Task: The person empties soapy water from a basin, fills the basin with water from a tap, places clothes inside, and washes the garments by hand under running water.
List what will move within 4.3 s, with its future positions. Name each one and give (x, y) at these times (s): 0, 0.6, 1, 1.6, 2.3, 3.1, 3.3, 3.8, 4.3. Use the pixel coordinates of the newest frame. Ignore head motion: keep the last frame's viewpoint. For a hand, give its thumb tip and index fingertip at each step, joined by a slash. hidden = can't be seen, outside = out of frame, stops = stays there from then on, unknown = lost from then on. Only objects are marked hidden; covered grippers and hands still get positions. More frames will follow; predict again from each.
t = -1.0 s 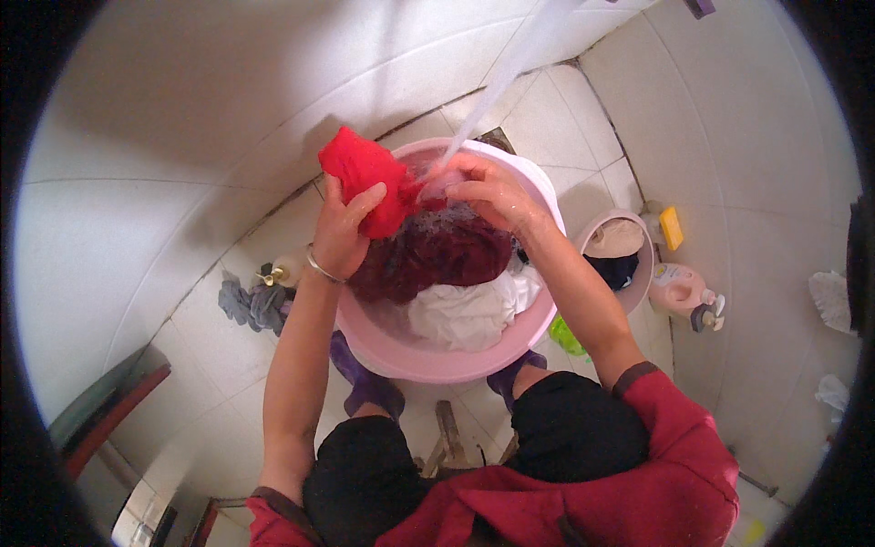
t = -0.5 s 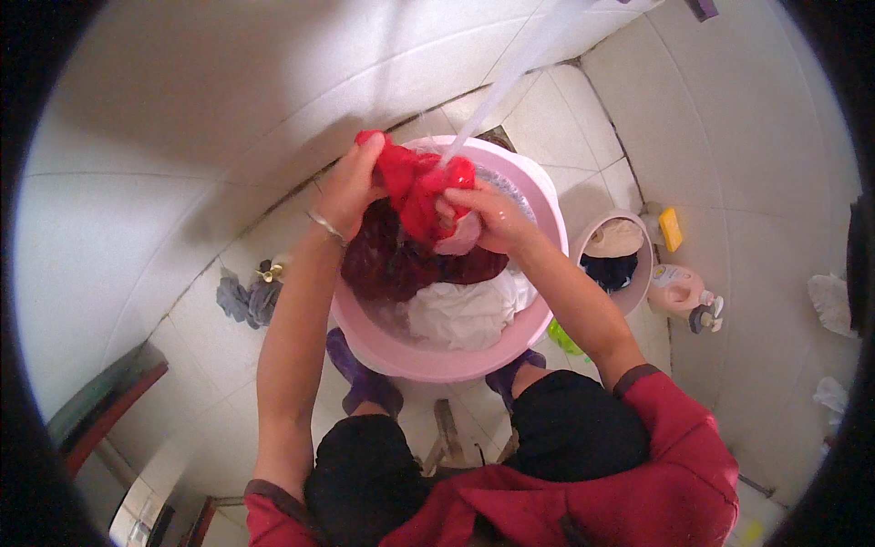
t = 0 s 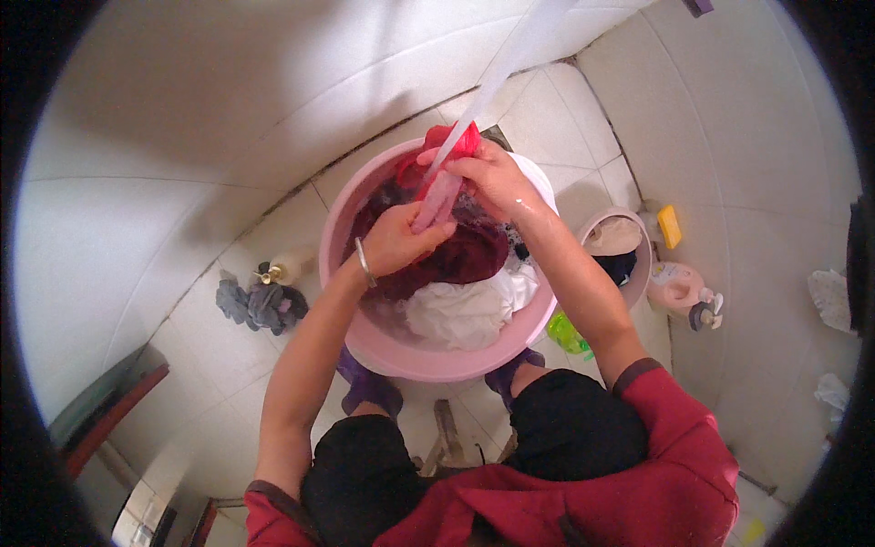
red underwear with pink lining: (440, 175) (434, 203) (450, 199) (421, 222) (422, 180) (423, 214) (419, 179) (475, 159) (466, 179)
left hand: (446, 230)/(443, 223) (407, 170)/(431, 158) (405, 184)/(412, 168) (397, 196)/(412, 196) (419, 160)/(426, 152) (423, 161)/(443, 166) (396, 143)/(400, 147) (459, 185)/(457, 166) (398, 177)/(411, 169)
right hand: (457, 163)/(432, 151) (452, 156)/(431, 172) (496, 178)/(478, 170) (431, 200)/(436, 191) (459, 141)/(442, 150) (424, 175)/(430, 185) (453, 152)/(438, 155) (483, 160)/(487, 147) (525, 146)/(529, 138)

